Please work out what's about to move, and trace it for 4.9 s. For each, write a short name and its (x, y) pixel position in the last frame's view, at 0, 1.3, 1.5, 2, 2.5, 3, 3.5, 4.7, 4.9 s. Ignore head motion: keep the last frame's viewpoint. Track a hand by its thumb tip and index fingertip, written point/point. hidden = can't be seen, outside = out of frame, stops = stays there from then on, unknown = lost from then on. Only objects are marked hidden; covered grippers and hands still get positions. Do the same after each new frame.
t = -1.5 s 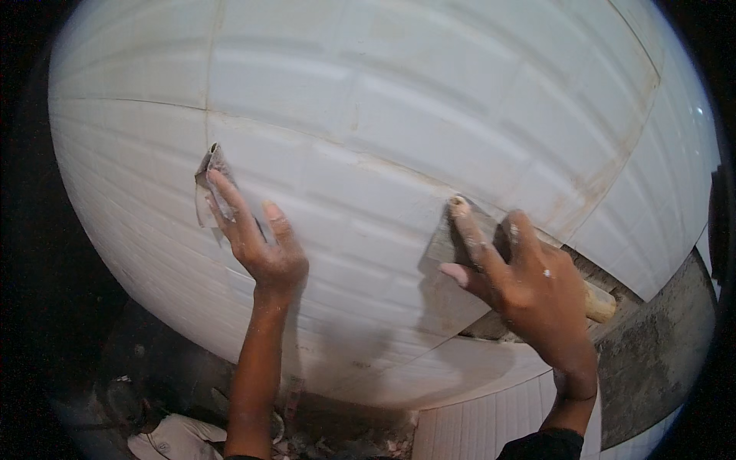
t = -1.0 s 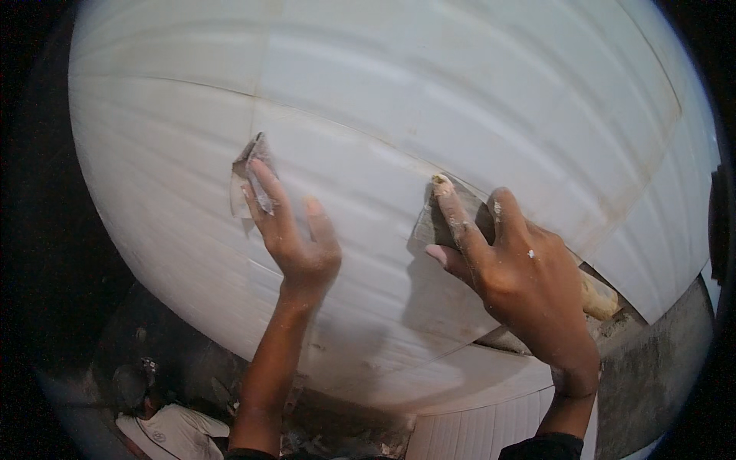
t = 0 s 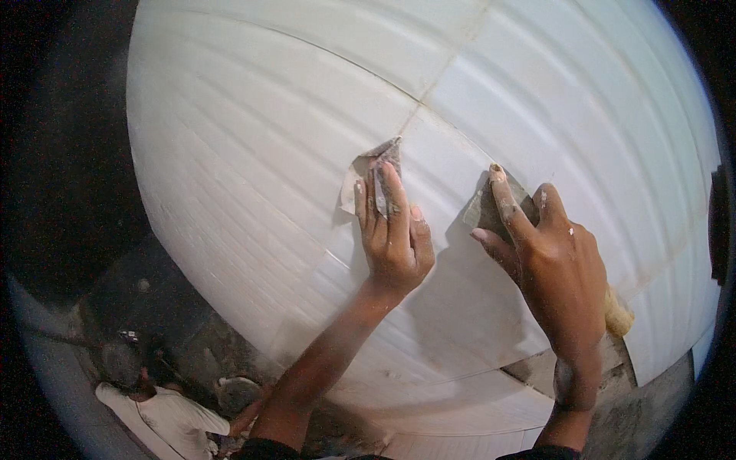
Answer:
putty knife with wooden handle: (524, 219) (511, 207) (497, 188) (512, 232) (515, 409) (510, 418) (493, 426) (479, 412) (489, 412)
folded piece of sandpaper: (373, 178) (377, 182) (382, 181) (363, 175) (459, 180) (444, 151) (518, 224) (517, 216) (528, 99)
left hand: (414, 210)/(381, 166) (418, 209)/(385, 167) (418, 209)/(390, 166) (403, 197)/(372, 155) (529, 203)/(486, 158) (485, 182)/(441, 133) (521, 249)/(529, 209) (530, 224)/(536, 176) (524, 153)/(538, 95)
right hand: (481, 232)/(492, 171) (470, 215)/(476, 161) (478, 210)/(484, 161) (483, 253)/(495, 197) (499, 422)/(514, 391) (491, 426)/(501, 409) (476, 440)/(486, 411) (470, 410)/(480, 389) (478, 415)/(483, 396)

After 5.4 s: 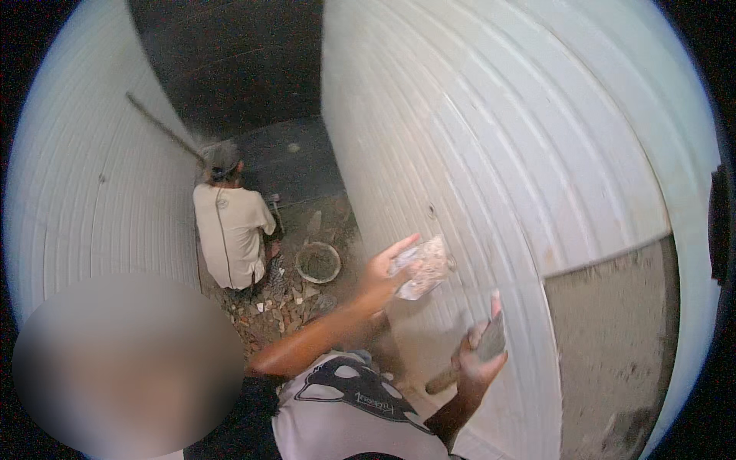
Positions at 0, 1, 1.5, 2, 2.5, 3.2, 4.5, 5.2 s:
putty knife with wooden handle: (476, 354) (459, 422) (461, 412) (460, 397) (438, 389) (446, 390) (449, 363) (463, 375)
folded piece of sandpaper: (422, 267) (447, 391) (445, 376) (442, 376) (451, 364) (444, 367) (440, 349) (433, 359)
left hand: (423, 265)/(425, 242) (444, 382)/(454, 360) (451, 368)/(453, 371) (441, 368)/(432, 372) (447, 358)/(449, 358) (448, 360)/(451, 362) (442, 338)/(446, 341) (435, 349)/(442, 347)
right hand: (468, 335)/(493, 304) (458, 406)/(460, 399) (460, 404)/(465, 400) (456, 396)/(470, 393) (439, 384)/(450, 386) (454, 386)/(466, 384) (447, 360)/(460, 362) (447, 362)/(465, 364)

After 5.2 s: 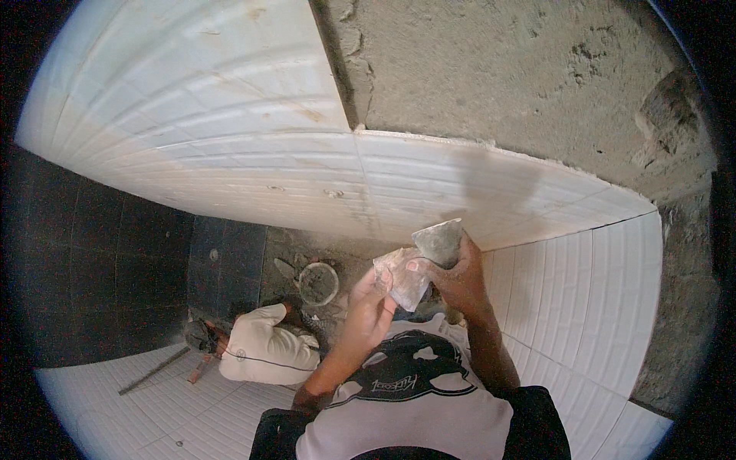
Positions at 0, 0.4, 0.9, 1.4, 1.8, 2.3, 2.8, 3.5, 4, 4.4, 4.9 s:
putty knife with wooden handle: (442, 251) (423, 233) (451, 238) (440, 239) (398, 229) (145, 117) (135, 116) (150, 108) (157, 110) (164, 105) (197, 96)
folded piece of sandpaper: (401, 277) (389, 259) (121, 58) (130, 44) (94, 53) (113, 96) (113, 96) (113, 96) (109, 98) stops
left hand: (386, 275)/(397, 256) (383, 258)/(386, 249) (143, 52)/(123, 46) (158, 54)/(131, 35) (120, 48)/(98, 39) (127, 95)/(113, 89) (129, 97)/(111, 88) (128, 95)/(111, 89) (125, 98)/(113, 85) stops
right hand: (412, 265)/(433, 240) (399, 248)/(418, 223) (425, 240)/(436, 218) (418, 253)/(424, 231) (382, 203)/(389, 183) (126, 73)/(138, 55) (118, 70)/(133, 62) (135, 51)/(147, 42) (139, 43)/(156, 39) (146, 44)/(166, 36) (177, 16)/(206, 13)

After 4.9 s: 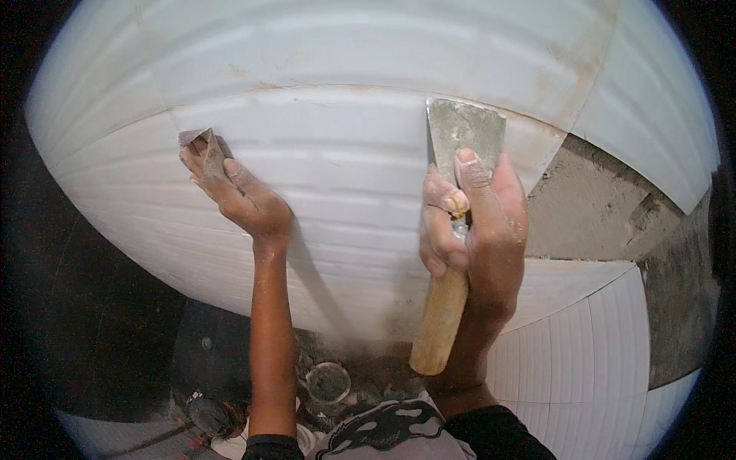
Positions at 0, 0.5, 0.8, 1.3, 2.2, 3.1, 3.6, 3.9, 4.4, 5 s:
putty knife with wooden handle: (459, 223) (472, 223) (458, 233) (395, 235) (202, 204) (344, 193) (348, 50) (349, 48) (321, 51) (318, 53)
folded piece of sandpaper: (201, 152) (201, 152) (200, 152) (207, 151) (186, 186) (190, 191) (191, 189) (191, 188) (194, 190) (188, 152)
right hand: (473, 149)/(455, 147) (487, 150)/(473, 155) (471, 149)/(458, 153) (407, 151)/(398, 148) (197, 152)/(202, 147) (333, 146)/(334, 144) (309, 53)/(347, 33) (305, 43)/(343, 15) (268, 58)/(317, 34) (261, 55)/(317, 42)

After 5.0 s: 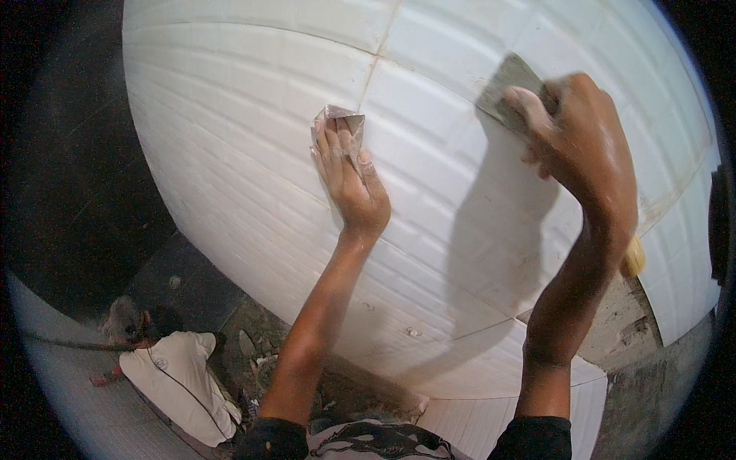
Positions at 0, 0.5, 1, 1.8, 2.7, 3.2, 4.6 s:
putty knife with wooden handle: (541, 121) (579, 257) (557, 357) (539, 359) (512, 373) (506, 374) (502, 385)
folded piece of sandpaper: (368, 98) (396, 69) (428, 48) (469, 72) (491, 95) (491, 145) (533, 52)
right hand: (511, 91)/(536, 110) (574, 234)/(565, 236) (560, 344)/(552, 354) (554, 351)/(537, 361) (519, 364)/(506, 368) (515, 363)/(503, 369) (512, 375)/(494, 378)

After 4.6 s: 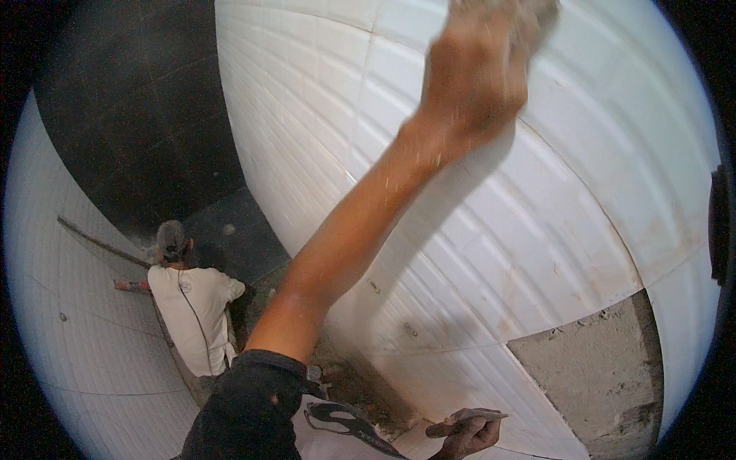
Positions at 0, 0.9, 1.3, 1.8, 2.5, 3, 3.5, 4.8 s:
putty knife with wooden handle: (465, 422) (476, 431) (469, 429) (479, 429) (474, 428) (466, 428) (451, 418) (561, 125)
folded piece of sandpaper: (512, 17) (461, 22) (561, 146) (573, 103) (521, 142) (536, 162) (509, 133) (362, 343)
left hand: (527, 49)/outside (509, 103)/(505, 64) (555, 187)/(568, 130) (573, 147)/(586, 104) (513, 178)/(542, 135) (509, 201)/(549, 155) (483, 155)/(514, 112) (366, 339)/(367, 332)
right hand: (479, 414)/(463, 412) (485, 426)/(473, 424) (475, 425)/(466, 423) (484, 428)/(475, 425) (471, 427)/(471, 422) (469, 426)/(461, 421) (455, 416)/(451, 414) (533, 101)/(556, 113)

